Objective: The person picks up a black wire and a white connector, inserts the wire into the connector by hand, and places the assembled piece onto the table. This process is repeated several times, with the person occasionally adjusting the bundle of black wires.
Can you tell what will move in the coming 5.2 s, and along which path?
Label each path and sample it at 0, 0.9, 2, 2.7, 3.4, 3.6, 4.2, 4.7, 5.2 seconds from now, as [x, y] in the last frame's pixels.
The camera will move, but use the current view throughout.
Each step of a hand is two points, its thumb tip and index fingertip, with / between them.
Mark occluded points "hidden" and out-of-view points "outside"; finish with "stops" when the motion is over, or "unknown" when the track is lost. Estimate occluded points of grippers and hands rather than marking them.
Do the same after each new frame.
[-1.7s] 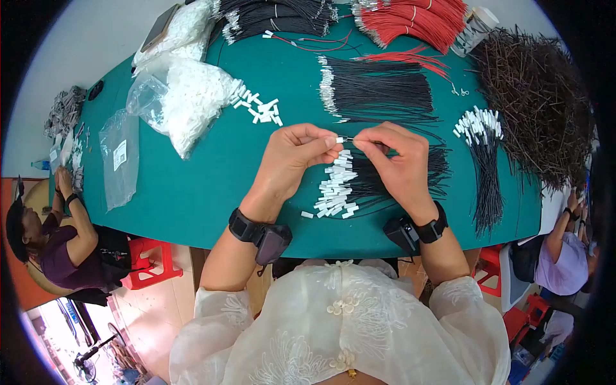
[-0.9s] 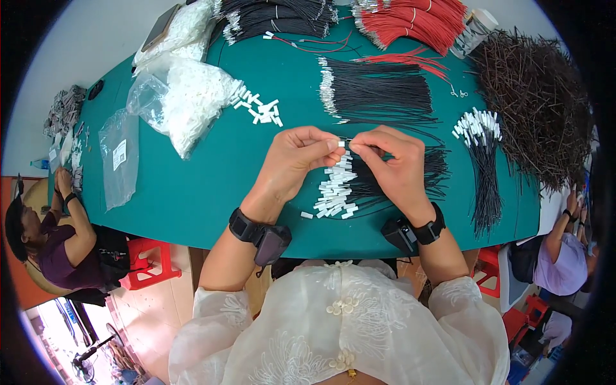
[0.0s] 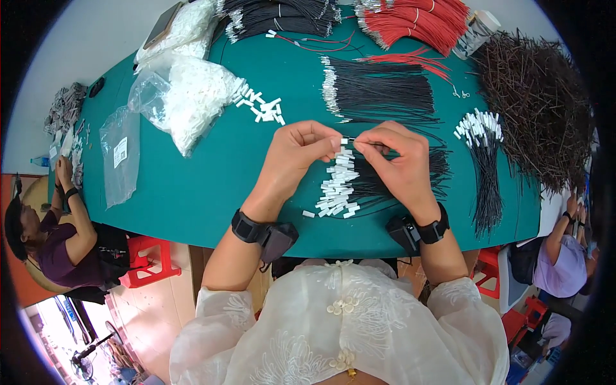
bundle of black wires with white connectors: [370, 181] [370, 181] [378, 189] [385, 195] [393, 185] [394, 175] [391, 176] [488, 143] [484, 160]
left hand: [336, 139]/[338, 139] [341, 157]/[341, 150] [315, 199]/[303, 186] [320, 219]/[317, 200] [316, 185]/[316, 178] [311, 155]/[310, 135] [350, 137]/[361, 118] [315, 137]/[326, 126] [324, 151]/[330, 140]
right hand: [361, 145]/[361, 140] [361, 168]/[369, 155] [392, 203]/[385, 175] [388, 202]/[391, 195] [392, 198]/[396, 187] [392, 189]/[396, 175] [379, 191]/[383, 172] [475, 151]/[483, 135] [481, 155]/[495, 148]

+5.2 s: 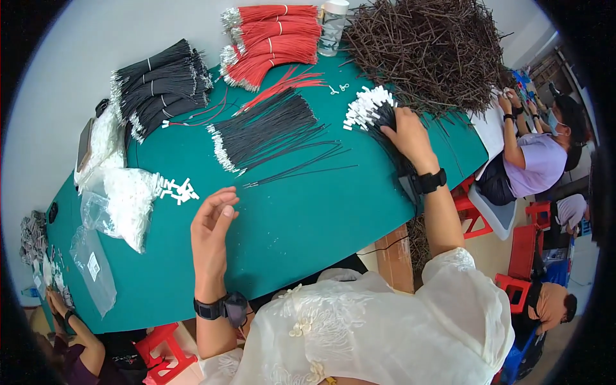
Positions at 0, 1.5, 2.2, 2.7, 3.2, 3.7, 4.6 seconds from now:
bundle of black wires with metal terminals: [264, 130] [267, 131] [270, 136] [269, 136] [272, 136] [272, 135] [273, 142]
left hand: [231, 206]/[234, 195] [238, 196]/[238, 194] stops
right hand: [387, 129]/[398, 115] [283, 150]/[262, 112] [275, 145]/[265, 109] [269, 144]/[261, 103] [263, 130]/[266, 101] [263, 123]/[264, 100] [283, 152]/[274, 131]

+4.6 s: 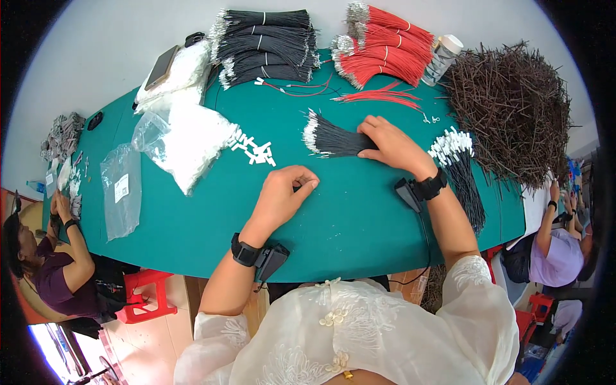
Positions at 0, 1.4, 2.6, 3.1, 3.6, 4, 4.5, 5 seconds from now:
bundle of black wires with metal terminals: [358, 142] [350, 165] [348, 165] [348, 167] [355, 164] stops
left hand: [315, 182]/[313, 180] [314, 180]/[295, 141] [315, 179]/[294, 141] [314, 185]/[294, 146] [308, 172]/[290, 141] [311, 177]/[294, 146] [301, 194]/[289, 164] [300, 192]/[291, 165]
right hand: [364, 155]/[363, 133] [341, 187]/[343, 151] [341, 184]/[343, 152] [340, 187]/[343, 154] [401, 291]/[396, 283] [530, 236]/[528, 236] [544, 217]/[544, 217] [542, 222]/[542, 221]

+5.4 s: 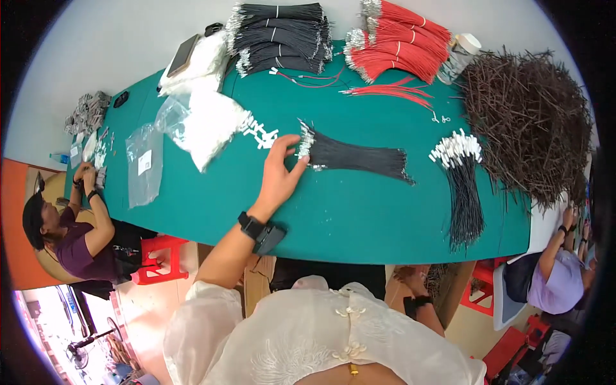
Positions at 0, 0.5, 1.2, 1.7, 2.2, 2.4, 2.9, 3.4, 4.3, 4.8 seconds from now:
bundle of black wires with metal terminals: [354, 157] [354, 157] [351, 157] [346, 153] [352, 152] [347, 149] [352, 147] [354, 144] stops
left hand: [304, 159]/[297, 138] [310, 148]/[294, 125] [315, 156]/[310, 129] [317, 168]/[314, 139] [222, 128]/[203, 113] [168, 114]/[146, 121] [179, 107]/[187, 114] [184, 100]/[190, 103] [189, 97]/[180, 96] [180, 125]/[160, 119]
right hand: [400, 272]/[396, 270] [400, 201]/[392, 200] [347, 163]/[348, 144] [349, 162]/[351, 145] [343, 171]/[342, 137] [342, 167]/[342, 137] [351, 159]/[354, 138] [356, 154]/[360, 137] [360, 152]/[363, 135] [361, 152]/[366, 134]

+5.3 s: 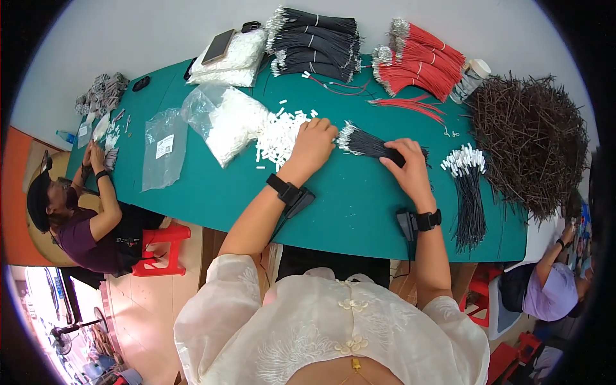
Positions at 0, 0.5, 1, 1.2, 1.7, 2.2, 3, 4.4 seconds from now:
left hand: [333, 143]/[334, 136] [334, 137]/[331, 135] [353, 149]/[355, 146] [356, 151]/[358, 147] [356, 149]/[358, 147] [356, 150]/[357, 148] [347, 137]/[349, 137] [356, 150]/[361, 144]
right hand: [385, 159]/[389, 145] [374, 154]/[377, 140] [379, 151]/[382, 147] [378, 149]/[381, 146] [379, 150]/[382, 147] [381, 147]/[383, 144] [379, 150]/[380, 148] [379, 157]/[381, 152]

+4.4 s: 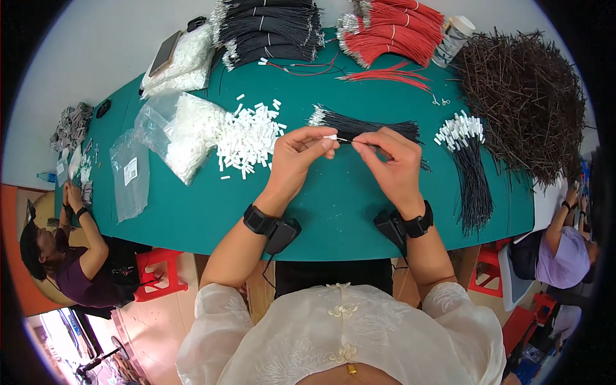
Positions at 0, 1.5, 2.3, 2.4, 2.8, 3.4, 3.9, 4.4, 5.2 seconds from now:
small white connector: [331, 138] [341, 146] [334, 146] [335, 147] [330, 143] [338, 149] [339, 149] [343, 153] [337, 144]
left hand: [329, 140]/[335, 131] [341, 150]/[347, 137] [335, 144]/[339, 143] [336, 144]/[339, 144] [333, 141]/[336, 140] [337, 146]/[339, 146] [338, 146]/[340, 146] [339, 147]/[341, 149] [334, 142]/[335, 140]
right hand: [359, 143]/[360, 137] [352, 147]/[352, 141] [345, 152]/[348, 147] [345, 152]/[348, 146] [345, 154]/[347, 144] [344, 159]/[347, 147] [346, 155]/[348, 145] [346, 156]/[346, 147] [355, 145]/[353, 139]

